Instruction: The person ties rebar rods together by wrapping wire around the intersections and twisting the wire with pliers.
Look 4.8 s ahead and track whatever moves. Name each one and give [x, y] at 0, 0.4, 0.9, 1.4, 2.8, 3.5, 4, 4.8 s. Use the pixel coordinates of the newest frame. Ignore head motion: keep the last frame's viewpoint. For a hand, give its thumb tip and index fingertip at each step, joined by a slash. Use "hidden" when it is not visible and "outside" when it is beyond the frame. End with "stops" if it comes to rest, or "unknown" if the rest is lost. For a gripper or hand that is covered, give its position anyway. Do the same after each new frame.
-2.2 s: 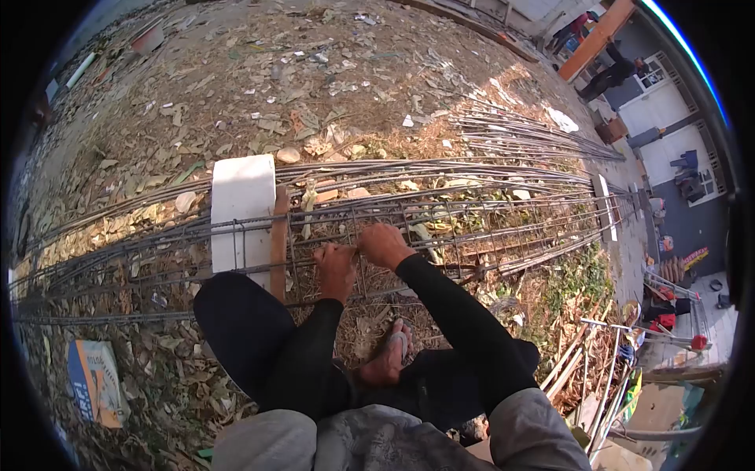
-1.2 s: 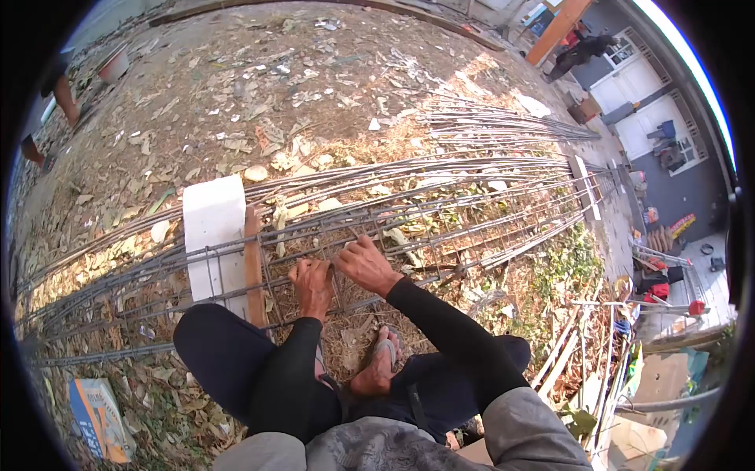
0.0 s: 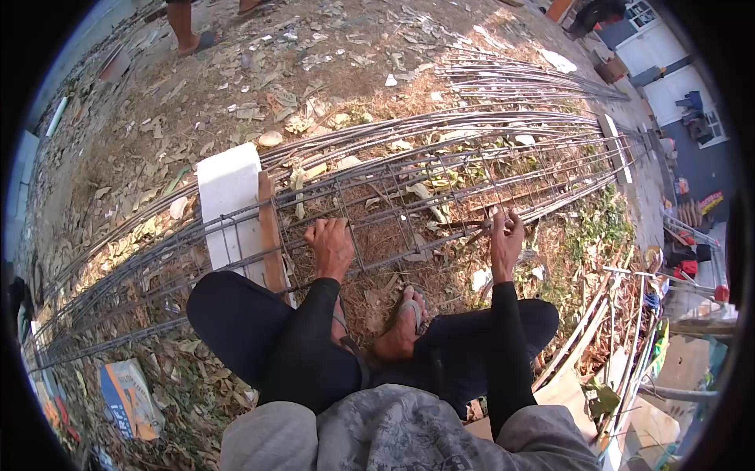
rusty metal pliers: [474, 226] [479, 228] [512, 216] [417, 227] [371, 217] stops
right hand: [495, 214]/[503, 212] [481, 229]/[494, 231] [541, 200]/[542, 204] [421, 237]/[410, 224] [386, 221]/[384, 213] [381, 229]/[385, 215] [365, 213]/[391, 220] [379, 226]/[400, 222]

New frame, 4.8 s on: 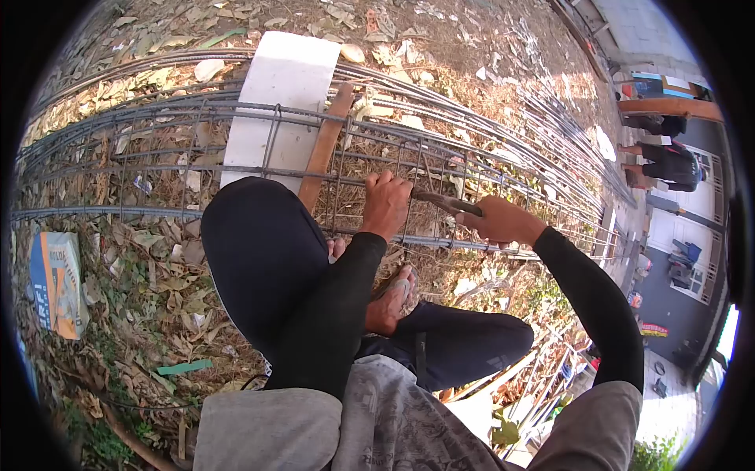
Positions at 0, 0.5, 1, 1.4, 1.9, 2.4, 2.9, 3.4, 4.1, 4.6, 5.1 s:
rusty metal pliers: [448, 204] [452, 197] [451, 210] [456, 205] [472, 254] [487, 306] [497, 301] [502, 304] [553, 310] [528, 283] [520, 285]
left hand: [406, 194]/[409, 190] [405, 190]/[408, 191] [406, 193]/[408, 189] [407, 193]/[409, 189] [406, 194]/[412, 179] [418, 165]/[415, 177] [434, 180]/[421, 173] [428, 178]/[416, 174] [458, 213]/[453, 216] [432, 280]/[428, 276] [424, 277]/[424, 276]
right hand: [463, 220]/[477, 225] [483, 214]/[480, 191] [466, 238]/[471, 215] [468, 222]/[477, 210] [469, 261]/[459, 248] [453, 304]/[444, 291] [459, 294]/[449, 281] [467, 291]/[461, 277] [522, 294]/[527, 283] [504, 262]/[503, 254] [492, 271]/[490, 270]

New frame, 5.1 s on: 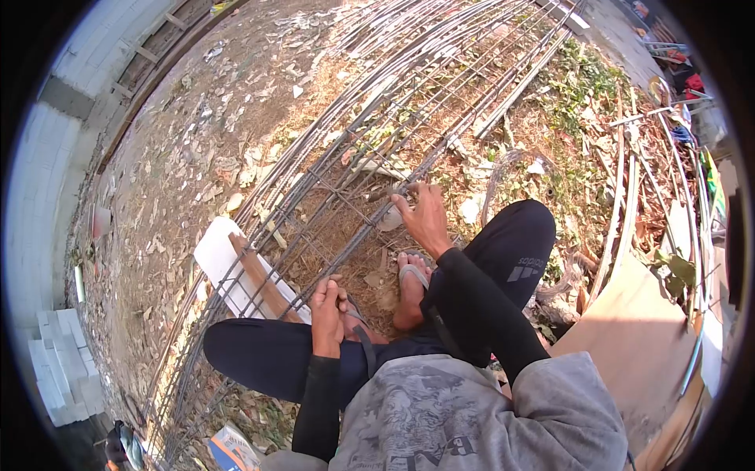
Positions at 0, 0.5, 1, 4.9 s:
left hand: [333, 280]/[341, 277] [387, 277]/[399, 267] [352, 266]/[353, 258] unknown
right hand: [393, 204]/[408, 198] [407, 263]/[398, 268] [544, 221]/[543, 215] unknown

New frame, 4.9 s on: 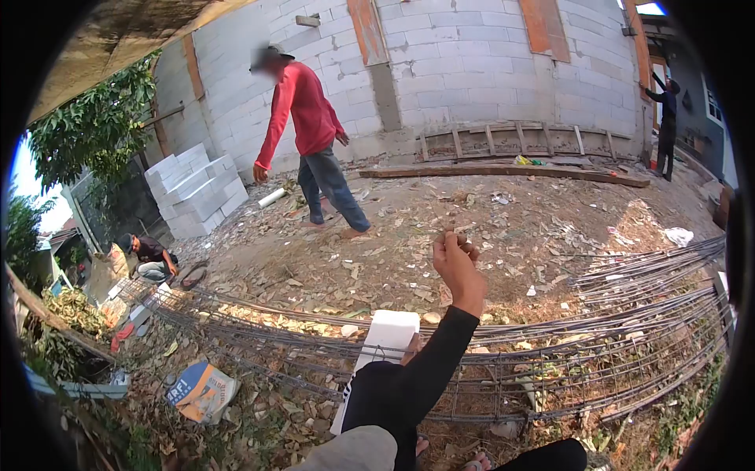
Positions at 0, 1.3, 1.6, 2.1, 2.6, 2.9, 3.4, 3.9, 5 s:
thin strand of tie wire: hidden hidden hidden hidden hidden hidden [464, 360] [446, 346] [457, 356]

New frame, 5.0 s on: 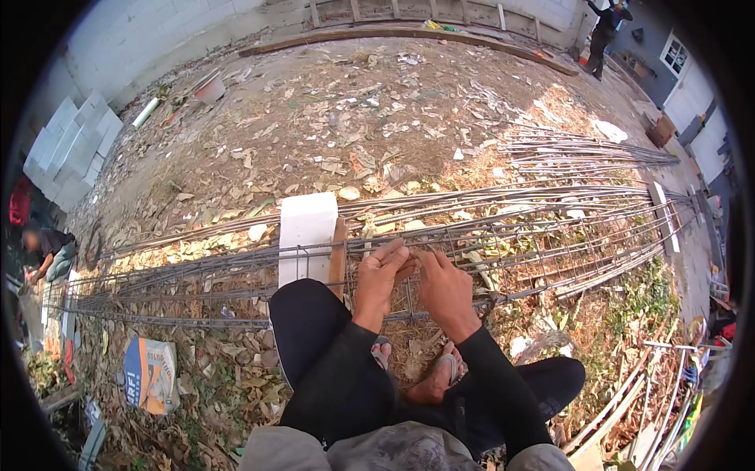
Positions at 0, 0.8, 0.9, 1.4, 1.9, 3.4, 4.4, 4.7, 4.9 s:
thin strand of tie wire: [413, 252] [435, 283] [432, 283] [437, 285] [438, 291] [429, 286] [444, 245] [433, 255] [419, 270]
left hand: [405, 251]/[406, 245] [426, 275]/[429, 276] [428, 278]/[430, 280] [433, 277]/[431, 281] [435, 280]/[433, 278] [406, 258]/[419, 261] [377, 121]/[382, 109] [336, 118]/[347, 112] [311, 125]/[323, 119]
right hand: [426, 270]/[426, 261] [437, 288]/[439, 304] [438, 293]/[441, 314] [442, 286]/[436, 303] [441, 301]/[431, 299] [430, 308]/[422, 315] [506, 304]/[500, 295] [501, 327]/[497, 327] [484, 357]/[479, 361]

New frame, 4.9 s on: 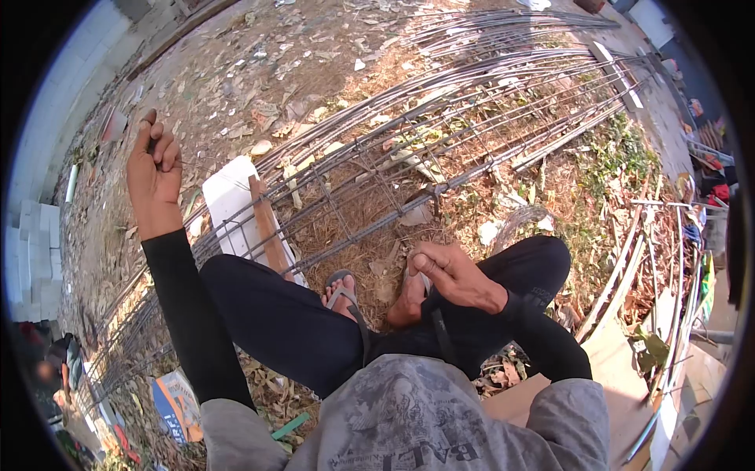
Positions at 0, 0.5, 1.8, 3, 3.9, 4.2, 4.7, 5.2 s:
thin strand of tie wire: [283, 194] [339, 115] [346, 235] [355, 240] [354, 241] [356, 240] [352, 247] [353, 249]
left hand: [143, 122]/[154, 109] [276, 110]/[292, 97] [348, 239]/[343, 241] [350, 238]/[347, 243] [350, 240]/[348, 241] [349, 240]/[346, 242] stops
right hand: [415, 262]/[415, 267] [384, 189]/[399, 125] [355, 215]/[359, 214] [354, 242]/[353, 248] [354, 240]/[355, 247] [364, 253]/[365, 248] [347, 272]/[347, 261] [350, 267]/[351, 247]

